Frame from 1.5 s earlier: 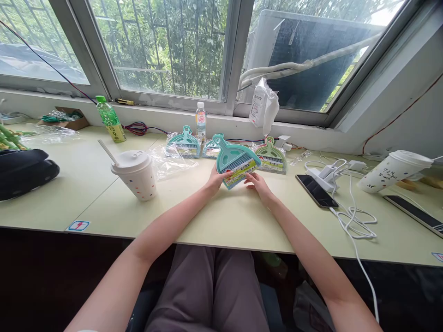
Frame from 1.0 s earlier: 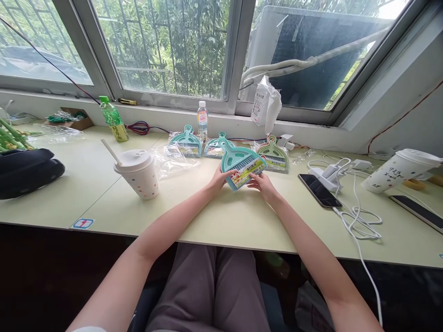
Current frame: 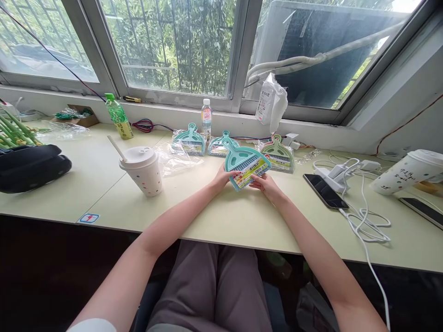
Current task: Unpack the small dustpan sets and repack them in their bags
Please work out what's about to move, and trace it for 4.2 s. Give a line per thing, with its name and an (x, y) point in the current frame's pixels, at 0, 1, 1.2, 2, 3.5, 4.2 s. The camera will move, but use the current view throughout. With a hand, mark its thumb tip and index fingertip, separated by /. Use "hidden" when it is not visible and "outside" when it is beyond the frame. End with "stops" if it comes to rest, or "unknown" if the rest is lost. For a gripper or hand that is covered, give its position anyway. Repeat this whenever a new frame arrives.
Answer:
clear plastic bag: (176, 158) (176, 158) (173, 165) (192, 161) (248, 141) (246, 143)
left hand: (241, 172)/(237, 162) (193, 154)/(190, 142) (188, 162)/(190, 158) (205, 163)/(214, 161) (240, 163)/(242, 167) (246, 170)/(239, 160)
right hand: (250, 176)/(250, 174) (254, 175)/(255, 172) (252, 177)/(253, 174) (250, 180)/(250, 175) (255, 172)/(258, 169) (260, 169)/(262, 165)

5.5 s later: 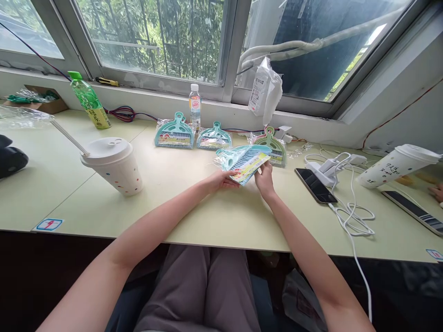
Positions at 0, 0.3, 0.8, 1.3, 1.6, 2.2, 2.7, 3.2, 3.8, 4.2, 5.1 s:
teal dustpan and brush set with label card: (246, 161) (247, 163) (249, 160) (245, 162) (238, 160) (240, 161) (243, 163) (244, 164) (242, 161) (245, 163) (230, 154)
clear plastic bag: (235, 155) (237, 157) (236, 154) (237, 157) (233, 156) (233, 156) (231, 154) (231, 154) (229, 153) (231, 153) (220, 144)
left hand: (240, 173)/(241, 176) (241, 175)/(243, 177) (236, 167)/(239, 169) (227, 163)/(232, 164) (221, 161)/(226, 160) (222, 162)/(226, 162) (224, 163)/(225, 162) (225, 162)/(225, 162) (225, 163)/(224, 161) (227, 163)/(226, 163) (216, 156)/(213, 151)
right hand: (253, 169)/(251, 162) (253, 173)/(252, 166) (259, 167)/(257, 163) (249, 167)/(250, 169) (244, 166)/(248, 172) (251, 166)/(251, 167) (255, 172)/(255, 171) (256, 171)/(256, 175) (256, 173)/(253, 170) (258, 170)/(259, 172) (241, 169)/(239, 167)

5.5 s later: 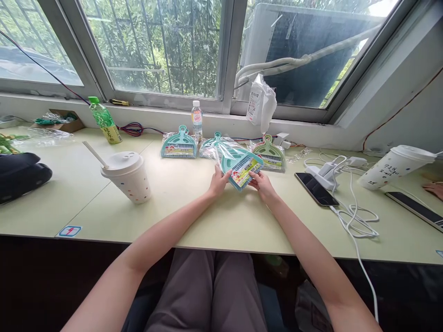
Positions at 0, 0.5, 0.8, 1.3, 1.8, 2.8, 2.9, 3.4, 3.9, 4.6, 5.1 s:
teal dustpan and brush set with label card: (239, 164) (238, 164) (242, 167) (240, 168) (241, 165) (243, 164) (242, 164) (243, 162) (248, 160) (246, 162) (243, 162)
clear plastic bag: (228, 154) (229, 154) (230, 157) (229, 157) (232, 154) (235, 153) (233, 153) (243, 159) (249, 157) (248, 159) (244, 159)
left hand: (233, 169)/(225, 161) (230, 172)/(223, 163) (237, 172)/(229, 166) (235, 173)/(226, 166) (238, 177)/(224, 157) (239, 177)/(228, 159) (239, 175)/(227, 157) (243, 191)/(252, 194) (250, 187)/(254, 179) (241, 174)/(238, 166) (239, 173)/(237, 163)
right hand: (248, 171)/(248, 170) (245, 175)/(247, 168) (250, 172)/(250, 171) (250, 172)/(248, 171) (248, 171)/(247, 170) (249, 170)/(248, 170) (250, 169)/(249, 169) (250, 169)/(248, 168) (256, 166)/(256, 166) (259, 164)/(255, 168) (255, 167)/(253, 165)

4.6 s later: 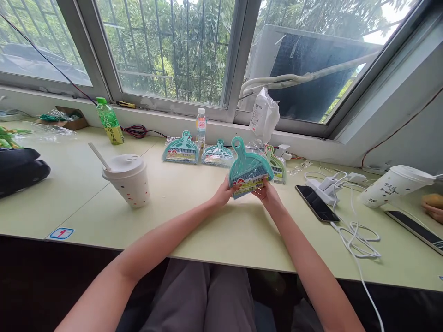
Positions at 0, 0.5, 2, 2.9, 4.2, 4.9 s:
teal dustpan and brush set with label card: (248, 172) (245, 171) (247, 170) (233, 171) (239, 177) (250, 172)
clear plastic bag: (250, 169) (247, 168) (248, 171) (233, 178) (238, 179) (250, 172)
left hand: (243, 184)/(240, 175) (241, 183)/(239, 172) (239, 183)/(235, 173) (220, 178)/(224, 175) (232, 184)/(231, 173) (248, 194)/(243, 168)
right hand: (261, 174)/(257, 178) (257, 177)/(255, 175) (253, 182)/(255, 175) (256, 184)/(251, 172) (255, 182)/(253, 177) (265, 179)/(264, 176)

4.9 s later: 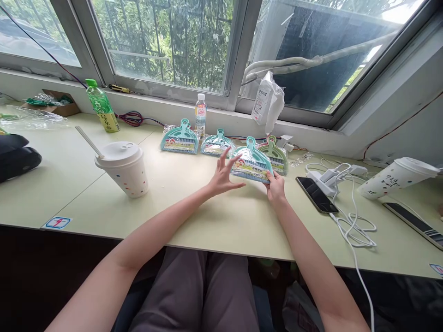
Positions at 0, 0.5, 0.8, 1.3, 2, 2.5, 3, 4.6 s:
teal dustpan and brush set with label card: (251, 163) (245, 162) (244, 162) (244, 162) (247, 159) (242, 165) (272, 164) (266, 166)
clear plastic bag: (250, 164) (245, 163) (244, 163) (244, 163) (247, 160) (242, 166) (272, 164) (266, 166)
left hand: (248, 186)/(244, 159) (240, 172)/(241, 174) (236, 169)/(237, 168) (232, 169)/(236, 175) (235, 169)/(231, 161) (229, 169)/(227, 167) (261, 166)/(259, 164) unknown
right hand: (266, 171)/(265, 168) (262, 170)/(261, 168) (261, 170)/(260, 166) (263, 168)/(261, 166) (256, 172)/(263, 169) (251, 175)/(259, 173) (284, 174)/(287, 173) (276, 176)/(278, 169)

